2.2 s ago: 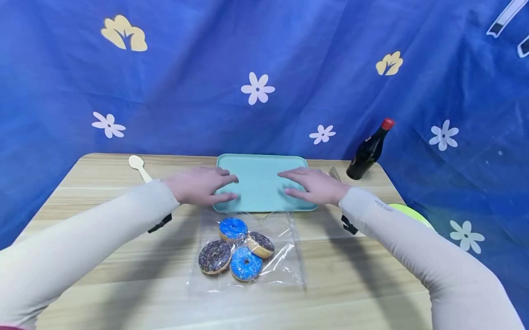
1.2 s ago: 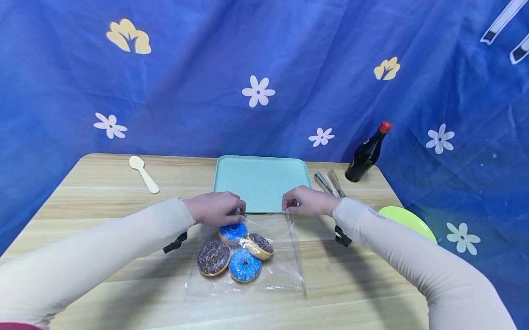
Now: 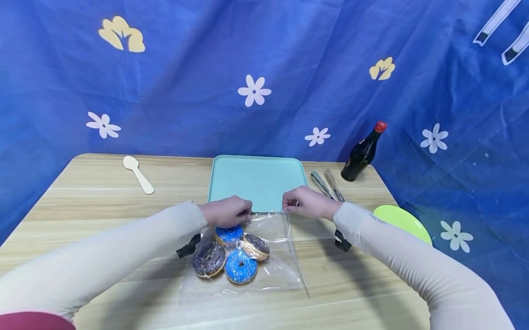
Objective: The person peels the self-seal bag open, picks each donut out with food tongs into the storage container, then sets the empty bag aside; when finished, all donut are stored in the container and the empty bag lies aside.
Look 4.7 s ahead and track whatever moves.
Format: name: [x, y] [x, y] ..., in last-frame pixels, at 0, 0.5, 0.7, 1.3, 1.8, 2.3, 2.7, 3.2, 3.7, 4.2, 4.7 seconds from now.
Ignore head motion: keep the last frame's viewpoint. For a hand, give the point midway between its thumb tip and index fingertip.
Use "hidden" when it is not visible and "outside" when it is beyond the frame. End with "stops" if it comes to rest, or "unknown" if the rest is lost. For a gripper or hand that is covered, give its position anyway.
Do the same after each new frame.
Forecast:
left hand: [234, 220] [235, 220] [234, 221] [233, 223] [234, 222] [234, 222] [235, 223] [243, 220] [251, 250] [249, 245] [249, 241]
right hand: [271, 213] [273, 212] [274, 211] [277, 208] [275, 224] [285, 231] [289, 232] [289, 233] [288, 235] [290, 235] [276, 250]

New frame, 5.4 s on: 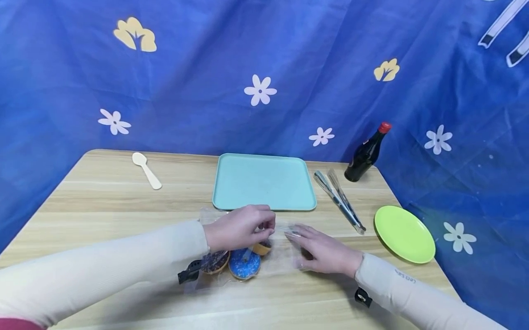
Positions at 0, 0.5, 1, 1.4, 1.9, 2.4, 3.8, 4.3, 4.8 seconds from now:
metal food tongs: [340, 199] [340, 199] [340, 199] [340, 199] [340, 196] [341, 189] [327, 238] [333, 235] [324, 241]
right hand: [275, 249] [276, 247] [288, 239] [327, 196] [326, 201] [334, 199] [324, 243] [331, 240] [322, 244]

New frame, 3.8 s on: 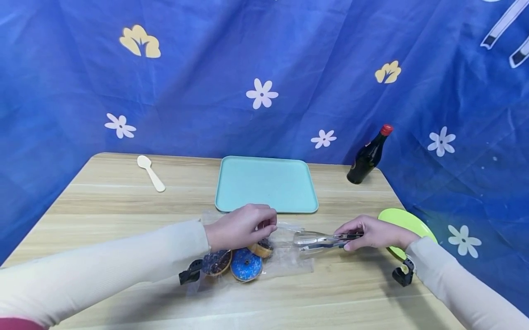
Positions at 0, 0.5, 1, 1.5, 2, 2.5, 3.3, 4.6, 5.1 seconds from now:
metal food tongs: [327, 240] [334, 237] [325, 244] [329, 237] [311, 244] [299, 246] [301, 243] [355, 215] [303, 187]
chocolate sprinkle donut: [261, 247] [261, 247] [261, 247] [261, 247] [261, 247] [261, 247] [263, 247] [320, 205] [272, 181]
right hand: [326, 245] [333, 243] [323, 247] [327, 243] [309, 248] [298, 250] [301, 250] [358, 223] [303, 193]

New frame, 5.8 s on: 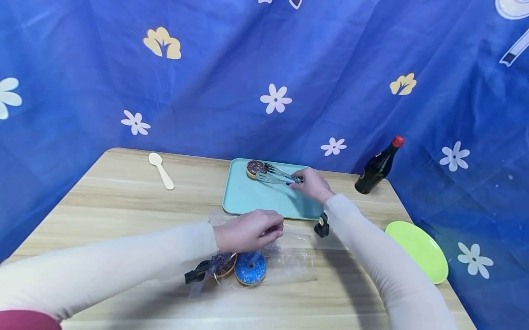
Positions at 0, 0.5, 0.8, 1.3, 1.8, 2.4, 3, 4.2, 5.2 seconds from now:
metal food tongs: [281, 176] [277, 176] [281, 176] [310, 192] [345, 224] [339, 245] [305, 253] [285, 258] [337, 256]
blue frosted donut: [250, 269] [250, 269] [250, 269] [250, 269] [250, 269] [250, 269] [250, 269] [246, 269] [294, 260]
right hand: [277, 181] [273, 181] [277, 180] [308, 197] [344, 232] [337, 252] [305, 255] [287, 259] [338, 260]

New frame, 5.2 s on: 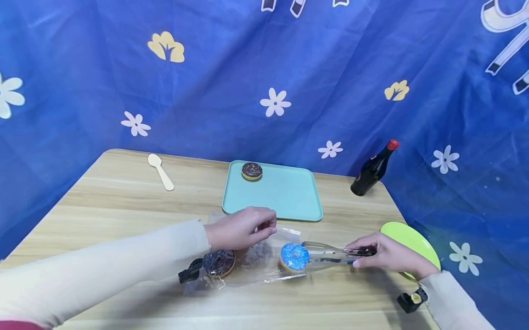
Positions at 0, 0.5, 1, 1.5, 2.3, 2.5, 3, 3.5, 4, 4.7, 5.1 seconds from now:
metal food tongs: [335, 255] [352, 214] [322, 191] [313, 188] [323, 195] [329, 208] [343, 243] [324, 248] [294, 245] [277, 243] [272, 242]
blue frosted donut: [294, 258] [318, 202] [297, 178] [290, 176] stops
right hand: [336, 259] [351, 226] [317, 200] [308, 197] [317, 203] [325, 215] [343, 249] [323, 254] [293, 250] [277, 252] [273, 255]

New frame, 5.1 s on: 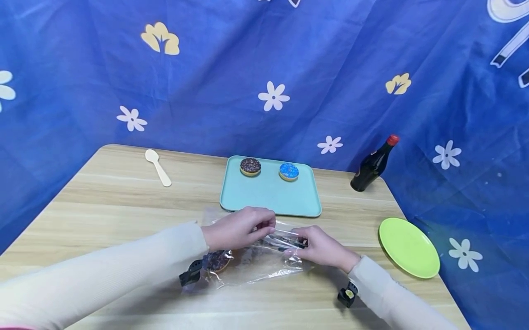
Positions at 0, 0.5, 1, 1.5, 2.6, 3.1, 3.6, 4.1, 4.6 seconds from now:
metal food tongs: [269, 239] [266, 239] [264, 238] [264, 238] [328, 235] [330, 209] [289, 197] [279, 197] [281, 199]
blue frosted donut: hidden hidden hidden [219, 223] [290, 228] [296, 196] [259, 189] [249, 191] [250, 192]
right hand: [271, 252] [266, 250] [258, 248] [261, 250] [327, 241] [327, 217] [288, 202] [277, 203] [278, 204]

